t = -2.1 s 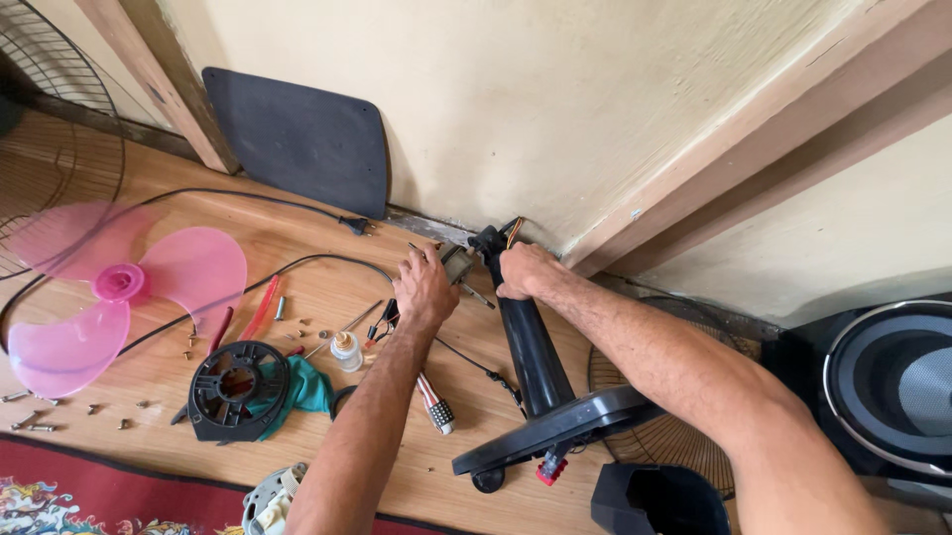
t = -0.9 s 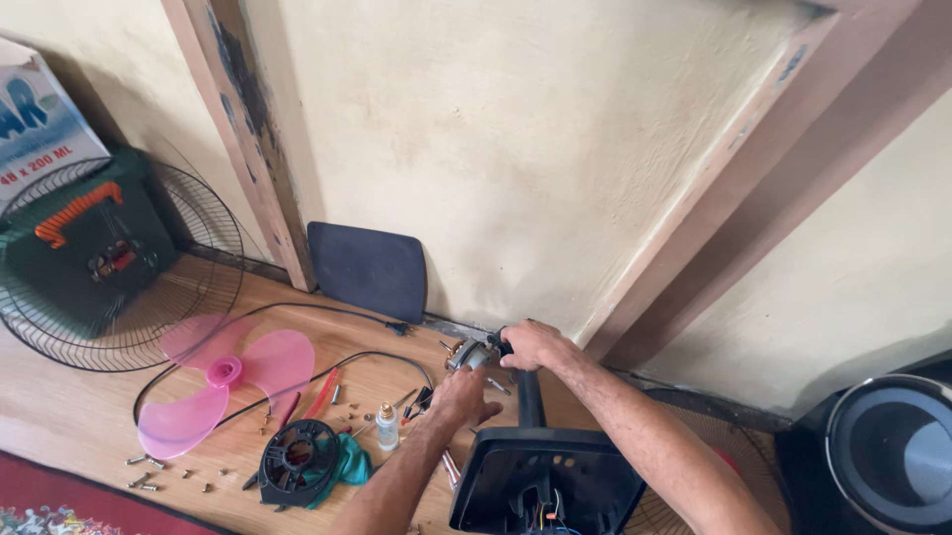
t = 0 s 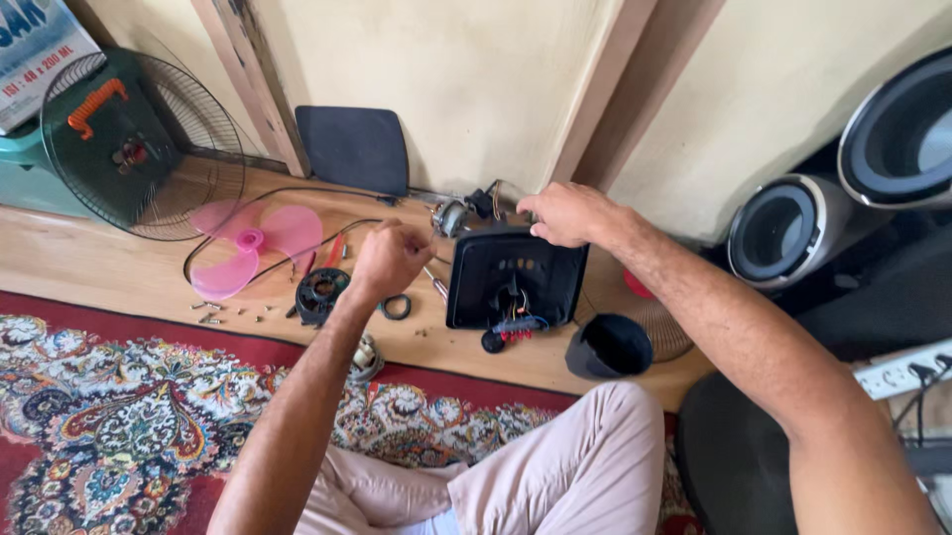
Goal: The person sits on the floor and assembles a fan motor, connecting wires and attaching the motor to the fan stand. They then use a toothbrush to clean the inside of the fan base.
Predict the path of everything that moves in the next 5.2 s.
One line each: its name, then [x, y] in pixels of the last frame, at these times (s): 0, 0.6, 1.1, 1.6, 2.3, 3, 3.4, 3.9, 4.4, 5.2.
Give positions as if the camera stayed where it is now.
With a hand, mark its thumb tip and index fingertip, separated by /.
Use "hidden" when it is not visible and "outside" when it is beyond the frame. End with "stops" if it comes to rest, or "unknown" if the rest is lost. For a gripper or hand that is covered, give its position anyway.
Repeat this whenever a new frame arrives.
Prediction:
black fan stand with square base: [516, 278] [516, 278] [516, 278] [516, 278] [516, 278] [516, 278] [486, 272] [482, 279] [478, 272] [496, 274]
clear spray bottle with gold top: [377, 260] [377, 260] [377, 260] [377, 260] [362, 254] [397, 130] [460, 126] [506, 193] [486, 317] [448, 340]
left hand: [433, 248]/[423, 247] [360, 297]/[354, 289] [270, 281]/[262, 276] [274, 284]/[271, 282] [315, 261]/[314, 252] [421, 244]/[430, 222] [454, 256]/[459, 225] [462, 236]/[469, 228] [440, 229]/[452, 227] [434, 243]/[441, 225]
right hand: [534, 233]/[521, 212] [521, 286]/[501, 266] [416, 262]/[402, 241] [361, 239]/[343, 224] [356, 244]/[354, 234] [389, 80]/[395, 80] [456, 58]/[441, 59] [500, 114]/[478, 126] [476, 274]/[479, 271] [437, 329]/[444, 317]

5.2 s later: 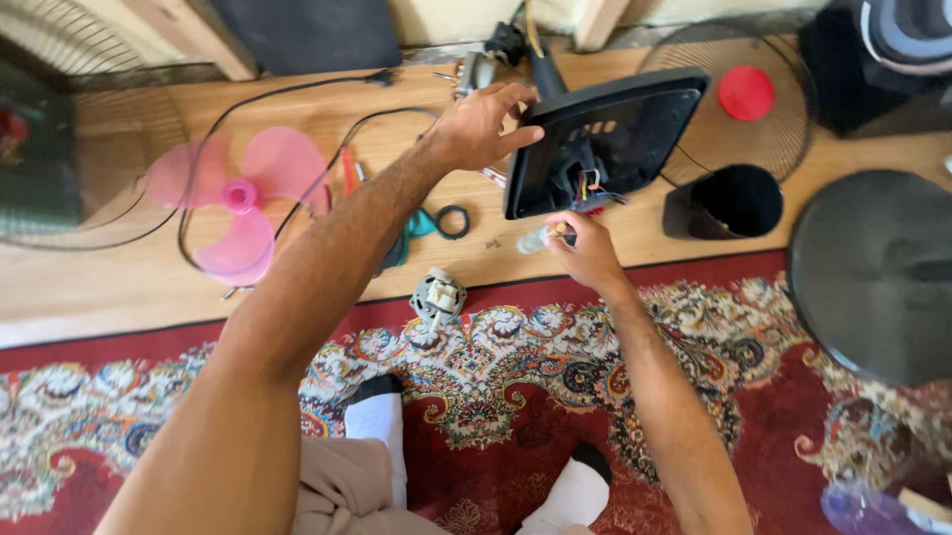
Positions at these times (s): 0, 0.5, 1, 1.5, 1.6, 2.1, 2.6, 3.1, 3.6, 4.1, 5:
black fan stand with square base: [599, 144] [610, 131] [610, 131] [610, 131] [610, 131] [610, 131] [610, 131] [612, 126] [597, 120] stops
red toothbrush: [348, 169] [353, 162] [358, 155] [357, 122] [354, 110] [412, 85] [542, 93] [701, 103] [660, 68] [691, 55] [713, 63]
left hand: [536, 136]/[527, 101] [415, 168]/[408, 156] [353, 176]/[353, 176] [359, 146]/[350, 141] [357, 131]/[348, 125] [398, 114]/[397, 103] [568, 176]/[569, 155] [639, 82]/[641, 36] [601, 95]/[594, 46] stops
right hand: [547, 240]/[550, 221] [544, 235]/[548, 209] [415, 209]/[414, 187] [412, 206]/[412, 189] [412, 205]/[412, 187] [438, 167]/[447, 134] [581, 158]/[585, 141] [714, 123]/[715, 107] [689, 73]/[685, 57] [721, 64]/[717, 47] [735, 79]/[741, 61]

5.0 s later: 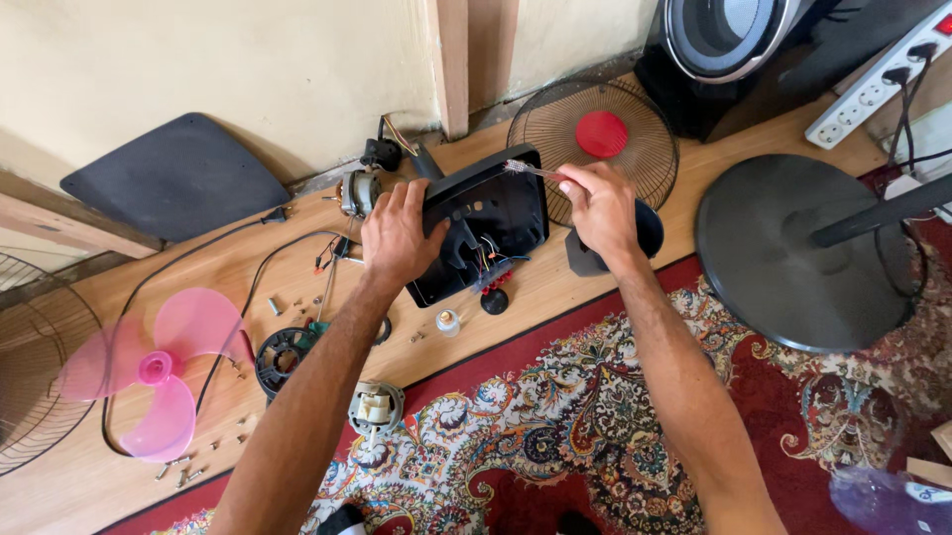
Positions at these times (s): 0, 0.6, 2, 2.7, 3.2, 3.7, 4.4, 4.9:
black fan stand with square base: [476, 226] [466, 227] [399, 187] [390, 178] [397, 173] [397, 175] [402, 178] [407, 184]
red toothbrush: [541, 172] [556, 218] [482, 144] [437, 115] [409, 165] [411, 156] [399, 156] [382, 176]
left hand: [444, 225]/[425, 184] [416, 209]/[401, 198] [292, 205]/[297, 211] [282, 207]/[287, 209] [291, 207]/[278, 213] [290, 211]/[283, 213] [292, 213]/[286, 216] [296, 220]/[295, 222]
right hand: [563, 183]/[562, 168] [528, 242]/[552, 224] [464, 184]/[486, 167] [419, 157]/[440, 150] [411, 188]/[420, 163] [425, 185]/[436, 175] [417, 182]/[424, 172] [404, 196]/[408, 192]

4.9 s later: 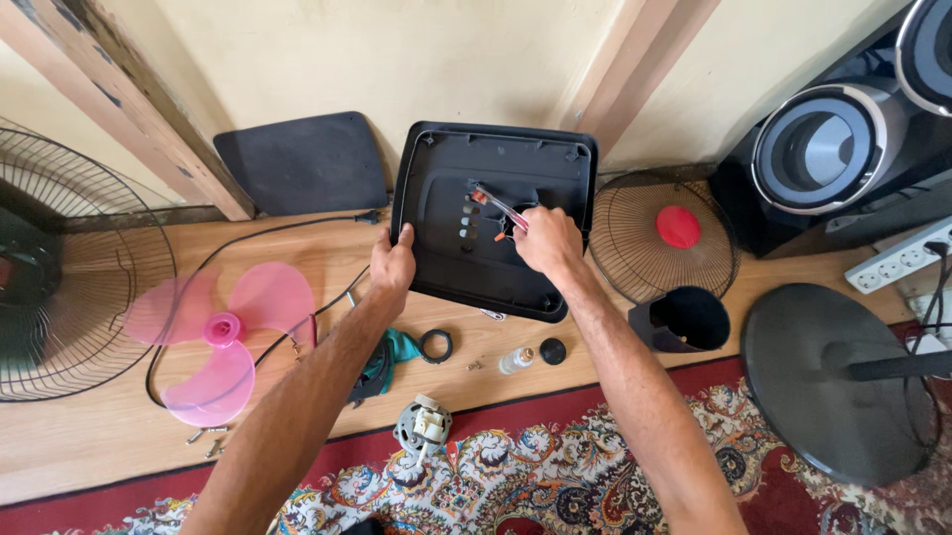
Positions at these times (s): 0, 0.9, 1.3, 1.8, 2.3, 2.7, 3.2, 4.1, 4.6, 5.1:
black fan stand with square base: [494, 218] [475, 204] [484, 215] [479, 206] [476, 204] [478, 200] [488, 210] [493, 221] [520, 214] [505, 223]
red toothbrush: [503, 208] [461, 228] [487, 206] [582, 214] [588, 257] [607, 248] [569, 250] [573, 290] [500, 184] [489, 132]
left hand: [408, 227]/[396, 228] [396, 230]/[382, 236] [398, 229]/[388, 230] [397, 230]/[394, 232] [397, 234]/[381, 240] [399, 233]/[384, 239] [407, 230]/[406, 231] [410, 230]/[401, 231] [446, 210]/[439, 211] [428, 201]/[418, 201]
right hand: [518, 230]/[521, 227] [484, 236]/[501, 228] [506, 222]/[514, 217] [575, 232]/[578, 215] [574, 281]/[571, 277] [592, 272]/[591, 271] [569, 271]/[570, 243] [575, 305]/[583, 282] [519, 202]/[515, 183] [508, 137]/[496, 127]

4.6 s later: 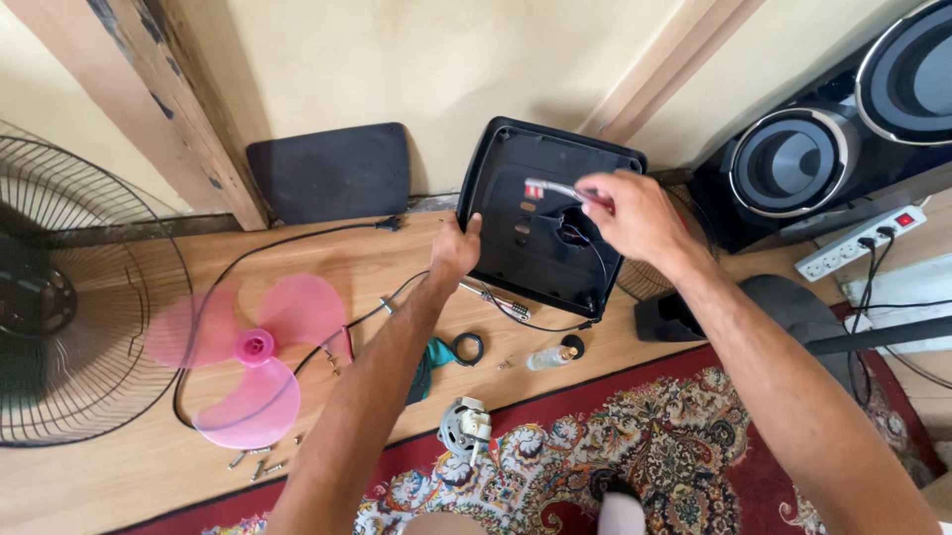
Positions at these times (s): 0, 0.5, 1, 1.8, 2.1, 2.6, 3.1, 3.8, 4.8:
red toothbrush: [565, 190] [545, 141] [540, 144] [531, 155] [533, 147] [538, 150] [537, 154] [545, 147] [525, 155]
left hand: [476, 215]/[462, 217] [463, 207]/[445, 207] [474, 209]/[445, 204] [476, 215]/[454, 220] [478, 215]/[456, 222] [482, 220]/[460, 226] [483, 221]/[461, 223] [482, 223]/[457, 229] [480, 224]/[462, 236]
right hand: [585, 206]/[580, 189] [564, 145]/[552, 136] [557, 157]/[550, 141] [548, 164]/[545, 155] [551, 153]/[541, 144] [557, 154]/[547, 145] [552, 158]/[545, 151] [565, 152]/[555, 142] [540, 159]/[533, 147]

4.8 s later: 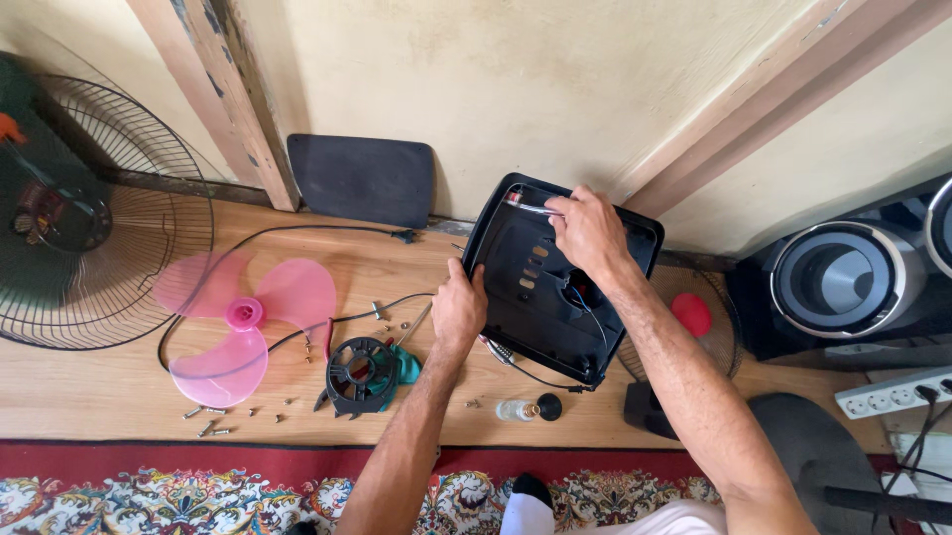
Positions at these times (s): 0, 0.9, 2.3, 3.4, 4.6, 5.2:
black fan stand with square base: [559, 279] [558, 282] [553, 277] [558, 286] [534, 281] [536, 281]
red toothbrush: [538, 210] [547, 217] [515, 258] [557, 195] [540, 210] [531, 211]
left hand: [481, 265]/[462, 273] [482, 268]/[463, 276] [476, 268]/[456, 274] [481, 271]/[461, 276] [458, 276]/[438, 280] unknown
right hand: [553, 217]/[549, 204] [560, 225]/[559, 224] [510, 242]/[502, 257] [582, 209]/[572, 201] [558, 221]/[553, 214] [542, 224]/[548, 221]

